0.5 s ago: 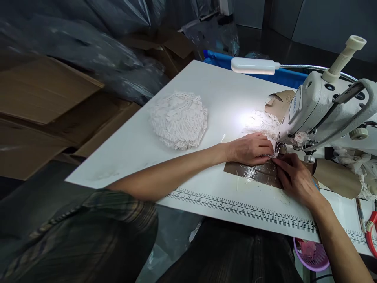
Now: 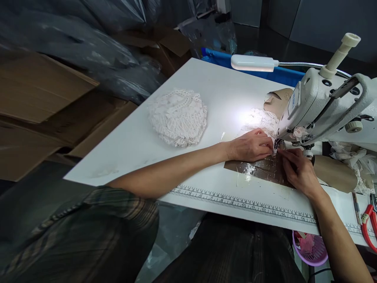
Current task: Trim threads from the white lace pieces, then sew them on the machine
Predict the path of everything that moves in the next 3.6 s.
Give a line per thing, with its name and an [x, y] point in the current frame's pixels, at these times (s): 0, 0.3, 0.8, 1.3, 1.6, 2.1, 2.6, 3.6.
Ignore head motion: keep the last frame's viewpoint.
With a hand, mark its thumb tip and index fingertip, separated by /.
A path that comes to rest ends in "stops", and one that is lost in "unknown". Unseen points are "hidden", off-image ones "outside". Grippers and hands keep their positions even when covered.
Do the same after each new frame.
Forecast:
left hand: [271, 151]/[266, 155] [270, 151]/[270, 153] [271, 150]/[267, 154] [270, 151]/[269, 154] [267, 157]/[268, 157] [267, 158]/[267, 157] [266, 159]/[269, 154] [267, 157]/[273, 148]
right hand: [285, 159]/[275, 151] [286, 160]/[277, 152] [287, 159]/[277, 152] [280, 164]/[269, 155] [280, 163]/[270, 155] [280, 162]/[271, 153] [277, 160]/[273, 150] [291, 153]/[292, 153]

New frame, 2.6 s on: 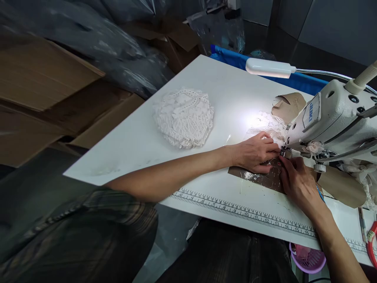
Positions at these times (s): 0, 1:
left hand: [272, 166]/[274, 161] [273, 164]/[279, 154]
right hand: [283, 168]/[279, 157] [298, 162]/[298, 161]

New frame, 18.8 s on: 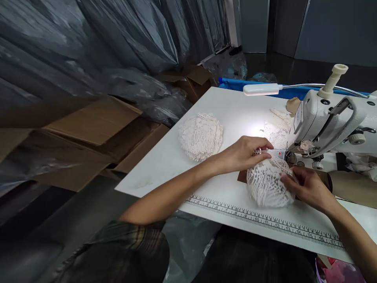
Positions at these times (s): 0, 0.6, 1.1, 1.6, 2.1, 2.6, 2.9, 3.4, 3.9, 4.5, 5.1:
white lace piece: [269, 180] [272, 171] [267, 168] stops
left hand: [271, 154]/[272, 152] [277, 180]/[284, 167] [282, 174]/[285, 171] [277, 173]/[277, 175] [277, 173]/[279, 175] [279, 177]/[278, 178] [280, 178]/[276, 178] [279, 177]/[274, 177] [279, 177]/[275, 177] [279, 173]/[276, 170] [279, 174]/[277, 169]

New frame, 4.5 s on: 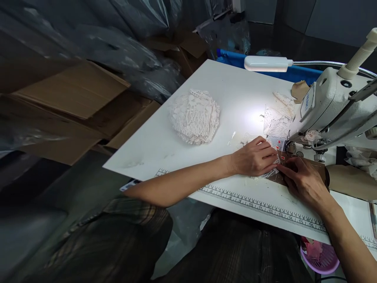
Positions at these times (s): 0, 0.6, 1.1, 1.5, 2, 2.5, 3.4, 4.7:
white lace piece: [265, 158] [266, 158] [273, 153] [273, 148] [273, 150] [273, 149] [274, 147] [275, 140]
left hand: [276, 162]/[273, 159] [276, 164]/[274, 158] [276, 162]/[281, 159] [276, 164]/[275, 163] [274, 168]/[275, 166] [275, 169]/[276, 167] [274, 167]/[278, 158] [278, 156]/[283, 153]
right hand: [286, 172]/[273, 164] [285, 172]/[274, 165] [298, 161]/[288, 154] [288, 164]/[279, 154] [290, 163]/[280, 152] [289, 173]/[275, 167] [287, 173]/[275, 167] [288, 168]/[277, 161]

